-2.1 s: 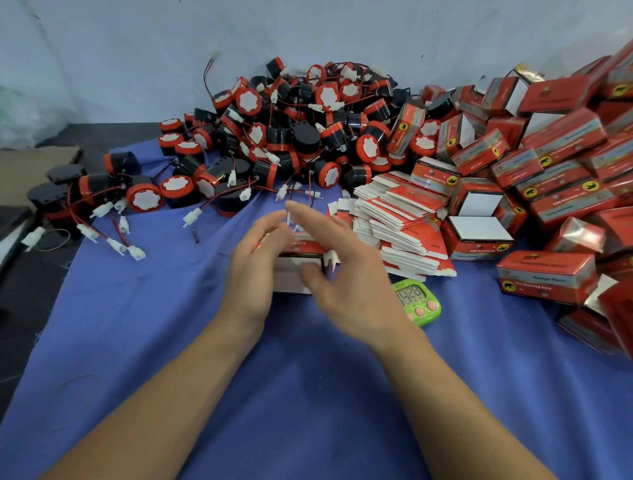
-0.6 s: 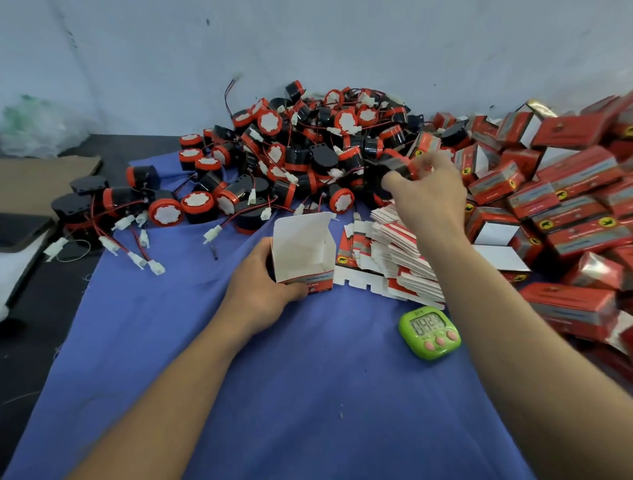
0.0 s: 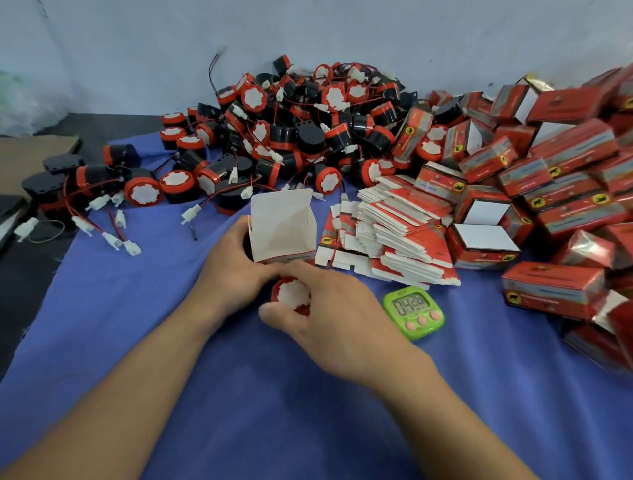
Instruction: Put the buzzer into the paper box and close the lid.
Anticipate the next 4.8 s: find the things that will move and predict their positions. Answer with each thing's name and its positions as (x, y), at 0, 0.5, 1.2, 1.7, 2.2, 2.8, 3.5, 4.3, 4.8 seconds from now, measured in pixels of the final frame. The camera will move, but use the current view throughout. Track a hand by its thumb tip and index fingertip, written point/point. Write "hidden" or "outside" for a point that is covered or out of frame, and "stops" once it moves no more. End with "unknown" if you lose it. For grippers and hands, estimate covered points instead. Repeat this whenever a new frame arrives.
red paper box: (283, 233) (282, 243) (292, 235) (297, 254) (298, 253) (293, 257) (294, 256) (298, 257) (298, 259)
red and black buzzer: (292, 296) (323, 219) (278, 255) (281, 257) (283, 256) (283, 256) (284, 258) stops
left hand: (299, 265)/(278, 223) (290, 276)/(281, 234) (270, 289)/(296, 240) (294, 254)/(293, 232) (295, 248)/(290, 232) (294, 250)/(294, 234) (294, 255)/(296, 238) (293, 254)/(296, 233) (272, 234)/(304, 228)
right hand: (263, 306)/(267, 272) (308, 244)/(334, 192) (290, 265)/(299, 269) (359, 203)/(397, 165) (319, 185)/(328, 196) (321, 230)/(313, 231) (319, 231)/(313, 239) (305, 269)/(309, 222) (312, 252)/(310, 245)

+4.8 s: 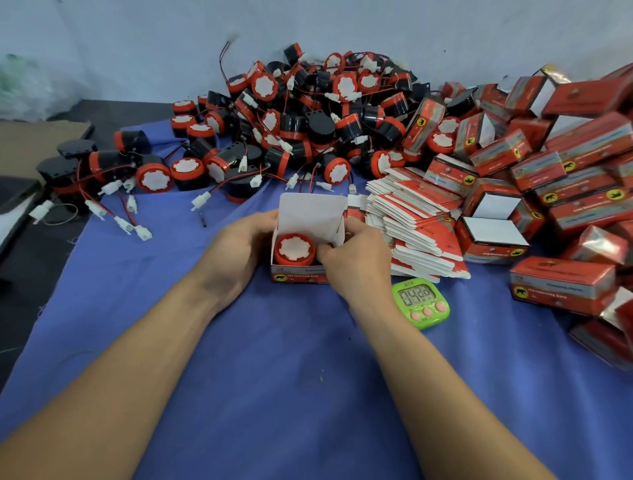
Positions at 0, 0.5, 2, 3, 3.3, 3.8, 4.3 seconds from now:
left hand: (282, 222)/(314, 216) (302, 243)/(313, 221) (303, 274)/(306, 239) (307, 281)/(321, 210) (312, 264)/(324, 225) (314, 272)/(312, 207) (313, 285)/(312, 207)
right hand: (321, 241)/(320, 234) (323, 237)/(317, 227) (317, 261)/(307, 236) (322, 254)/(311, 237) (326, 242)/(316, 234) (328, 254)/(314, 235) (329, 249)/(317, 232)

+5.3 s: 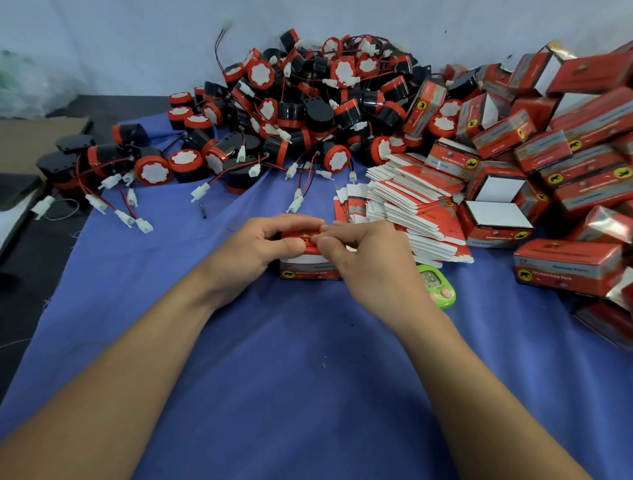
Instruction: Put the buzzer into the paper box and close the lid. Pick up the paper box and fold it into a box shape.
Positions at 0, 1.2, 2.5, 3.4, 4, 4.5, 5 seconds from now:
red paper box: (308, 257) (311, 255) (317, 250) (318, 252) (607, 10) (594, 35) (594, 35)
red paper box: hidden hidden hidden hidden hidden (401, 167) (331, 177)
left hand: (305, 246)/(322, 224) (294, 247)/(318, 236) (295, 264)/(308, 236) (330, 267)/(329, 225) (330, 211)/(334, 197) (342, 218)/(341, 200) (294, 173)/(311, 173)
right hand: (323, 235)/(311, 233) (328, 250)/(318, 241) (329, 246)/(316, 243) (319, 283)/(323, 235) (501, 105)/(500, 108) (418, 179)/(410, 182) (386, 198)/(377, 181)

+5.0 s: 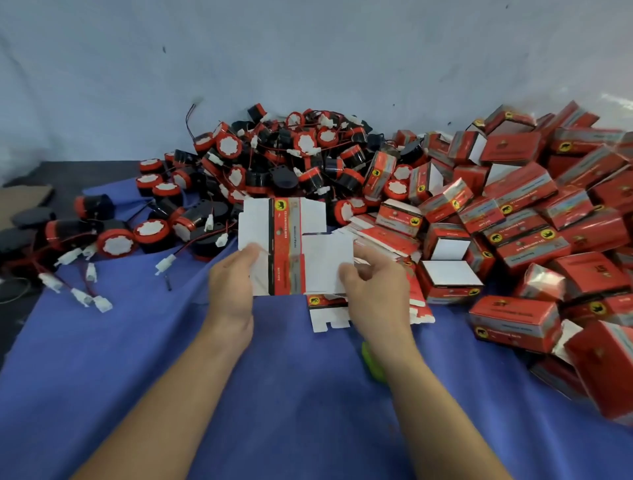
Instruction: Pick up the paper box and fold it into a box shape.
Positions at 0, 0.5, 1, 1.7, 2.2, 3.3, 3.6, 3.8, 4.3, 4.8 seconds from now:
red paper box: (294, 247) (287, 267) (299, 258) (315, 265) (309, 271) (319, 288) (327, 292) (326, 295) (313, 302) (312, 303)
left hand: (258, 245)/(275, 244) (264, 273)/(289, 261) (276, 262)/(288, 260) (314, 285)/(297, 287) (311, 276)/(310, 252) (306, 284)/(315, 244) (298, 269)/(326, 262) (310, 269)/(325, 259) (297, 275)/(312, 269) (309, 297)/(315, 274)
right hand: (346, 265)/(337, 248) (265, 301)/(276, 244) (321, 260)/(314, 240) (356, 252)/(349, 236) (341, 248)/(334, 256) (329, 278)/(314, 261) (332, 282)/(323, 267) (331, 278)/(323, 263) (326, 290)/(309, 269) (316, 291)/(307, 268)

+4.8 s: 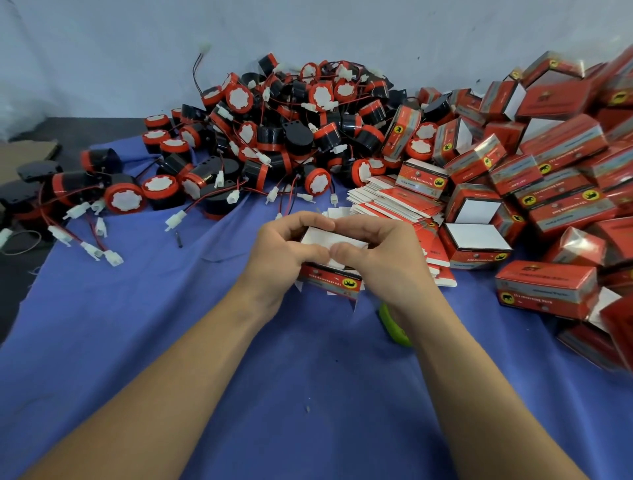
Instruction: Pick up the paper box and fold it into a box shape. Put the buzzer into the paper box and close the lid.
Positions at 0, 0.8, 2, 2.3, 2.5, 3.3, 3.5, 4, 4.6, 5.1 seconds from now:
red paper box: (330, 262) (337, 262) (272, 203) (269, 198) (266, 199) (307, 228) (304, 237) (306, 237) (309, 254) (310, 254)
red and black buzzer: (315, 180) (315, 180) hidden hidden (366, 109) (358, 234) (338, 226) (292, 254) (298, 258) (300, 260)
green digital timer: (396, 326) (396, 326) (396, 326) (396, 326) (396, 326) (475, 319) (455, 318) stops
left hand: (328, 256)/(334, 231) (332, 241)/(340, 212) (257, 255)/(266, 213) (255, 255)/(267, 212) (252, 255)/(261, 213) (280, 277)/(287, 240) (283, 277)/(303, 229) (276, 285)/(302, 257) (308, 258)/(310, 243) (312, 260)/(311, 241)
right hand: (334, 250)/(326, 225) (355, 219)/(369, 265) (314, 188)/(320, 186) (315, 174)/(325, 161) (361, 128)/(367, 90) (363, 251)/(363, 211) (342, 242)/(331, 199) (309, 269)/(275, 257) (355, 220)/(347, 190) (359, 199)/(363, 190)

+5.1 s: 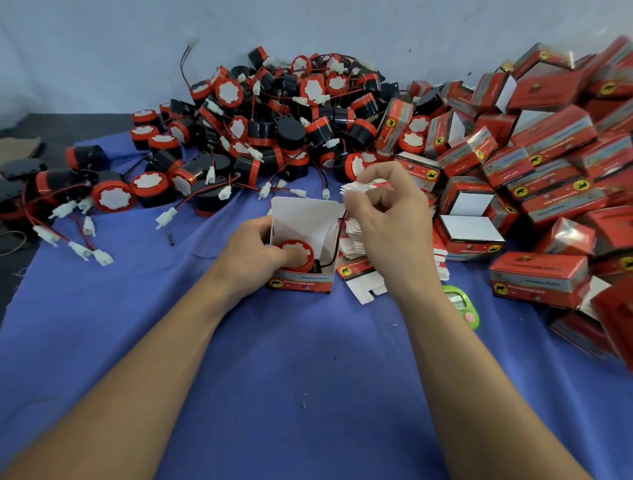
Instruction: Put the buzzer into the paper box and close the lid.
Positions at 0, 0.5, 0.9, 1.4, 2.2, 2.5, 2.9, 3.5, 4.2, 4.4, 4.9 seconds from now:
red paper box: (305, 249) (299, 251) (304, 250) (303, 252) (301, 252) (304, 253) (305, 252) (304, 256) (312, 251) (309, 260) (314, 260)
red and black buzzer: (295, 255) (296, 252) (296, 256) (296, 256) (295, 258) (295, 258) (296, 258) (293, 258) (301, 251) (297, 261) (307, 268)
left hand: (306, 255)/(305, 237) (305, 254)/(308, 238) (308, 253)/(310, 236) (308, 255)/(309, 237) (305, 257)/(310, 233) (307, 258)/(308, 238) (306, 258)/(310, 233) (272, 234)/(311, 234) (291, 226)/(312, 214) (292, 243)/(314, 226) (315, 259)/(320, 235)
right hand: (353, 193)/(357, 184) (317, 237)/(314, 227) (317, 240)/(329, 254) (328, 242)/(324, 251) (334, 241)/(334, 233) (329, 218)/(338, 195) (325, 249)/(320, 219) (315, 250)/(311, 228) (334, 242)/(323, 231) (329, 246)/(318, 228) (332, 239)/(322, 229)

